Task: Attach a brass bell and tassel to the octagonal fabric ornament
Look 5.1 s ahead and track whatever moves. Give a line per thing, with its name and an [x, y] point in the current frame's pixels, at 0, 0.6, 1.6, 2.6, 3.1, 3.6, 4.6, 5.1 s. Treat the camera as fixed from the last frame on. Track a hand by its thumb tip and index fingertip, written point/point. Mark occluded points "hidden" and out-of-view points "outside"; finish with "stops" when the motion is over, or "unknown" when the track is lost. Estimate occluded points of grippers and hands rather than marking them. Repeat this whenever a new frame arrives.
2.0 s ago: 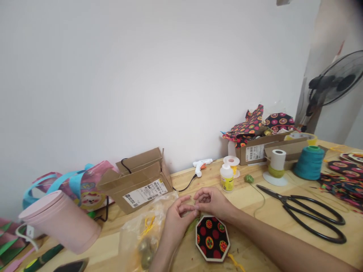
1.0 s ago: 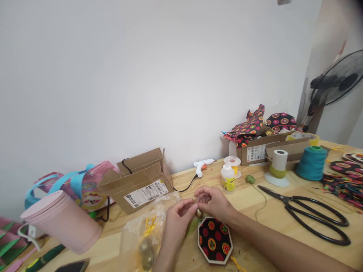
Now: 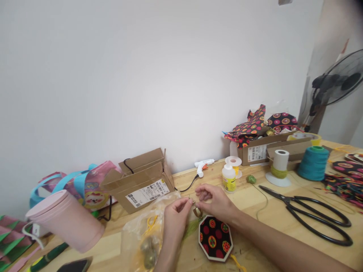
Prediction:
octagonal patterned fabric ornament: [216, 238] [213, 241] [239, 215] [249, 228] [245, 233] [239, 245] [248, 249] [249, 248]
brass bell: [197, 212] [196, 211] [214, 214] [216, 223] [214, 221] [221, 224] [226, 228] [227, 225]
left hand: [194, 199]/[193, 199] [189, 199]/[188, 202] [209, 214]/[209, 214] [208, 215]/[213, 218] [209, 212]/[211, 216] [213, 217]/[216, 222] [217, 221]/[223, 228] [216, 217]/[221, 226]
right hand: [196, 206]/[195, 195] [204, 226]/[203, 217] [220, 201]/[211, 190] [233, 221]/[228, 209] [234, 222]/[229, 213] [232, 235]/[224, 221] [231, 243]/[221, 225] [230, 241]/[222, 222]

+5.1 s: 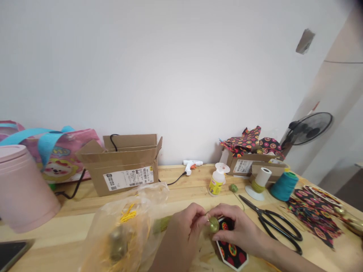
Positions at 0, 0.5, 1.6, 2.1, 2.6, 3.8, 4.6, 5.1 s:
octagonal patterned fabric ornament: [231, 249] [233, 248] [226, 247] [223, 240] [241, 197] [238, 189] [237, 190] [239, 197]
brass bell: [213, 224] [215, 223] [205, 220] [197, 225] [206, 212] [203, 208] [200, 205] [198, 203]
left hand: [206, 214]/[208, 224] [200, 214]/[206, 218] [197, 214]/[201, 216] [192, 213]/[194, 216] [199, 209]/[198, 212] [196, 210]/[195, 208] [194, 208]/[194, 207] [193, 204]/[193, 205]
right hand: [212, 241]/[206, 221] [214, 237]/[211, 220] [208, 234]/[200, 212] outside/[217, 219] [254, 214]/[226, 180] [250, 208]/[221, 174] [244, 209]/[222, 175] [249, 215]/[229, 183]

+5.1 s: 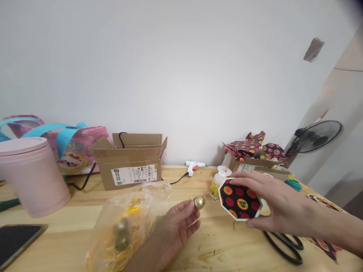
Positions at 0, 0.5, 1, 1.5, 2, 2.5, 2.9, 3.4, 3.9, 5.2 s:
octagonal patterned fabric ornament: [240, 199] [232, 216] [231, 219] [228, 228] stops
brass bell: [199, 202] [206, 212] [215, 216] [215, 218] [212, 218] [212, 216] [212, 213] [211, 213] [209, 212] [200, 211]
left hand: [195, 203]/[195, 204] [202, 207]/[204, 213] [214, 207]/[215, 213] [208, 207]/[204, 210] [209, 207]/[205, 207] [207, 205]/[203, 204] [204, 207]/[203, 208] [203, 206]/[202, 207] [205, 204]/[204, 203] [197, 202]/[191, 200]
right hand: [249, 217]/[231, 184] [243, 237]/[226, 202] [236, 235]/[220, 196] [215, 224]/[209, 217] [207, 204]/[201, 203] [209, 196]/[207, 202] [210, 193]/[208, 200] [209, 193]/[208, 200] [202, 198]/[199, 202] [200, 219]/[195, 206]

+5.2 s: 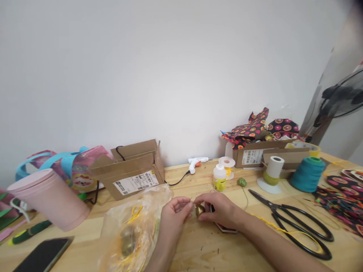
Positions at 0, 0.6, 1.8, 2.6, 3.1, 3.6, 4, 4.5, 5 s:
olive green tassel: [158, 225] [158, 225] [158, 225] [158, 225] [158, 225] [176, 219] [190, 214] [192, 212] [193, 211]
left hand: [194, 202]/[190, 200] [196, 207]/[191, 204] [197, 206]/[192, 203] [195, 205]/[190, 202] [180, 200]/[179, 195] [188, 205]/[188, 207] [194, 200]/[189, 198] [198, 202]/[195, 198] [198, 202]/[196, 199]
right hand: [200, 219]/[194, 206] [204, 195]/[201, 199] [196, 212]/[194, 213] [197, 210]/[195, 213] [199, 205]/[198, 211] [200, 203]/[198, 207] [201, 199]/[200, 201] [199, 198]/[199, 200] [198, 200]/[198, 203]

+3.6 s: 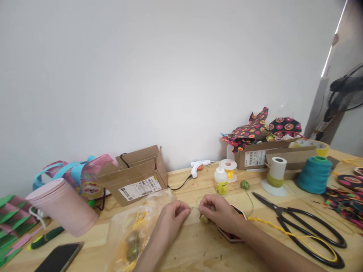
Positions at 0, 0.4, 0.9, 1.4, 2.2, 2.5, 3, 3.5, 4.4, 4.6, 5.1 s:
olive green tassel: [175, 227] [187, 225] [191, 222] [193, 220] [192, 222] [191, 225] [193, 228] [192, 233] [191, 223] [191, 224] [191, 237]
left hand: [190, 210]/[190, 212] [195, 204]/[191, 202] [199, 206]/[197, 202] [199, 207]/[198, 204] [197, 205]/[196, 207] [197, 207]/[196, 209] [201, 214]/[197, 210] [204, 220]/[201, 216] [199, 220]/[201, 219] [199, 223]/[201, 221] [199, 223]/[198, 220]
right hand: [201, 207]/[200, 212] [202, 203]/[202, 206] [200, 202]/[200, 205] [200, 205]/[200, 207] [200, 215]/[196, 214] [202, 218]/[198, 213] [202, 214]/[199, 212] [202, 215]/[200, 214] [206, 220]/[201, 215] [206, 219]/[201, 216] [205, 222]/[201, 218]

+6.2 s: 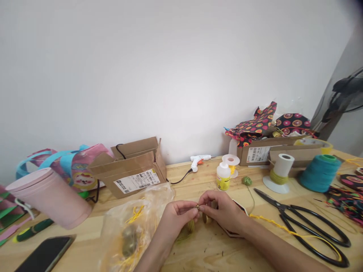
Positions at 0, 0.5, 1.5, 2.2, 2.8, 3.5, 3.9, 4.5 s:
left hand: [200, 207]/[200, 205] [197, 203]/[199, 203] [196, 201]/[195, 193] [193, 202]/[198, 196] [195, 200]/[194, 190] [195, 199]/[192, 184] [197, 207]/[196, 185] [196, 206]/[196, 186]
right hand: [200, 207]/[198, 209] [201, 204]/[199, 207] [200, 207]/[198, 211] [201, 204]/[198, 207] [198, 202]/[195, 201] [197, 207]/[196, 210] stops

